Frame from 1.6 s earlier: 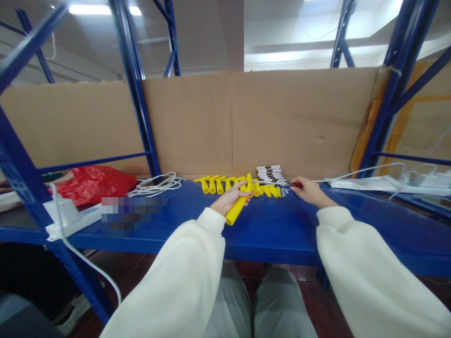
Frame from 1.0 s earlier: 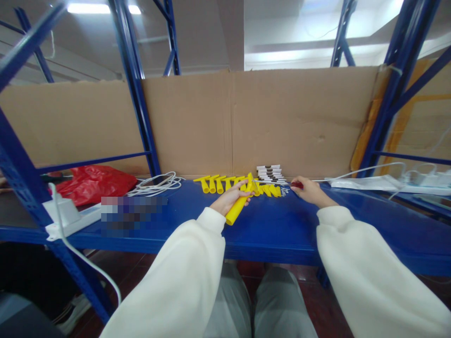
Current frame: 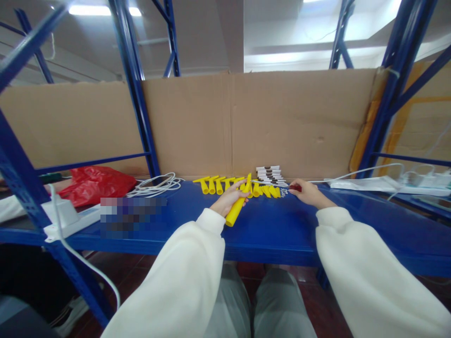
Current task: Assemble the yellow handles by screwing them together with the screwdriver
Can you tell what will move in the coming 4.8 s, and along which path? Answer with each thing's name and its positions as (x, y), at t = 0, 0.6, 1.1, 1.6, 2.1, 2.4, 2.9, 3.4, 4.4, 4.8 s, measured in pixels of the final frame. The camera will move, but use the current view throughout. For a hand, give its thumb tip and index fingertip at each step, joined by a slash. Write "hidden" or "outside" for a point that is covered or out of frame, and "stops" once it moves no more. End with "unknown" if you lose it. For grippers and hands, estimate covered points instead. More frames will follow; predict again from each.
left hand: (249, 194)/(247, 178) (247, 194)/(245, 179) (244, 192)/(240, 178) (242, 191)/(238, 178) (241, 192)/(236, 178) (242, 192)/(236, 178) (241, 192)/(236, 178) (242, 192)/(236, 178) (242, 193)/(238, 180) (239, 194)/(235, 181)

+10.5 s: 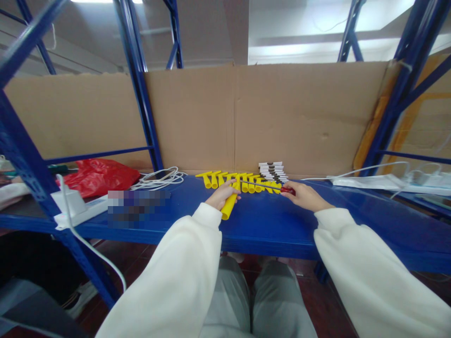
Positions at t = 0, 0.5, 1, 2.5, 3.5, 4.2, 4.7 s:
red-handled screwdriver: (276, 189) (276, 188) (276, 189) (278, 198) stops
left hand: (239, 192)/(236, 179) (239, 192)/(238, 180) (239, 192)/(238, 182) (236, 186)/(234, 177) (236, 186)/(234, 178) (243, 194)/(241, 177) (242, 197)/(246, 181)
right hand: (282, 191)/(283, 191) (281, 192)/(285, 192) (282, 193)/(285, 193) (283, 200)/(284, 200) (282, 196)/(282, 196) stops

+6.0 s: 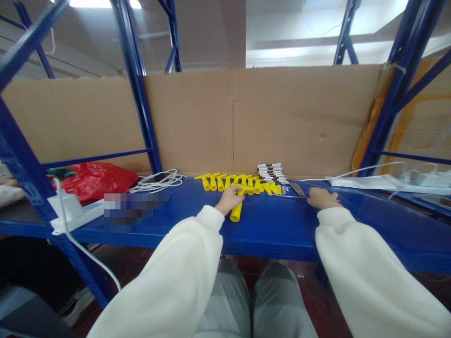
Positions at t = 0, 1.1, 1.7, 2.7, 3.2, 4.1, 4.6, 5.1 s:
yellow T-shaped scraper handle: (237, 204) (240, 204) (240, 205) (239, 196) (227, 181) (243, 186) (244, 186) (254, 193)
black and white card sleeve: hidden (270, 166) (267, 164) (258, 176) (252, 186) (250, 188) stops
left hand: (243, 197)/(244, 190) (243, 192)/(241, 183) (242, 192)/(240, 183) (240, 186)/(238, 189) (225, 175)/(225, 177) (243, 181)/(244, 182) (242, 181)/(244, 178) (242, 177)/(246, 180)
right hand: (309, 197)/(306, 196) (273, 167)/(280, 165) (270, 160)/(275, 160) (265, 177)/(269, 178) (259, 182)/(260, 183) (256, 179)/(265, 186) stops

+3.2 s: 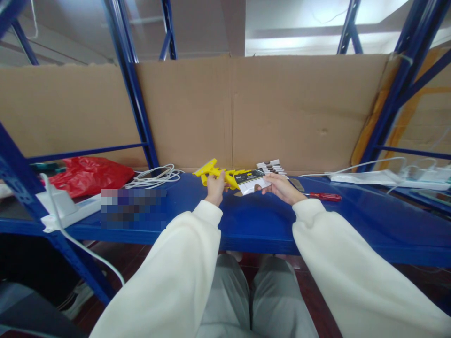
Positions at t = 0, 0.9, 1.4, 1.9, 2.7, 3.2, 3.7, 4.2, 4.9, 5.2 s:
yellow T-shaped scraper handle: (225, 177) (242, 182) (243, 182) (253, 189) (254, 195) (258, 196) (264, 196) (268, 194) (262, 195) (264, 198)
black and white card sleeve: (252, 181) (250, 183) (250, 183) (247, 183) (245, 183) (248, 179) (252, 176) (258, 173) (249, 175) (249, 176)
left hand: (224, 170)/(224, 173) (242, 177)/(243, 177) (241, 177)/(243, 174) (242, 173)/(245, 176) (228, 171)/(234, 173) (230, 170)/(239, 175) (233, 171)/(241, 173) (245, 175)/(246, 166) (249, 185)/(250, 175) (250, 187)/(251, 176)
right hand: (259, 177)/(260, 179) (256, 175)/(265, 182) (256, 172)/(265, 181) (258, 172)/(265, 181) (255, 180)/(261, 181) (257, 177)/(264, 180) (261, 175)/(268, 176) (266, 174)/(273, 176) (260, 176)/(268, 177) (250, 186)/(259, 180)

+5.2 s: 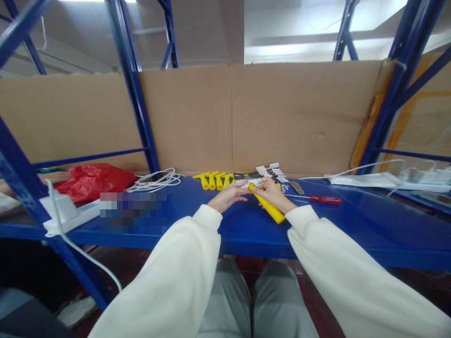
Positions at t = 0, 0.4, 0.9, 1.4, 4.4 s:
left hand: (250, 191)/(251, 180) (246, 189)/(248, 180) (248, 188)/(250, 181) (247, 188)/(247, 176) (254, 197)/(257, 195)
right hand: (250, 190)/(259, 183) (249, 196)/(252, 187) (250, 196)/(250, 187) (251, 195)/(245, 190) unknown

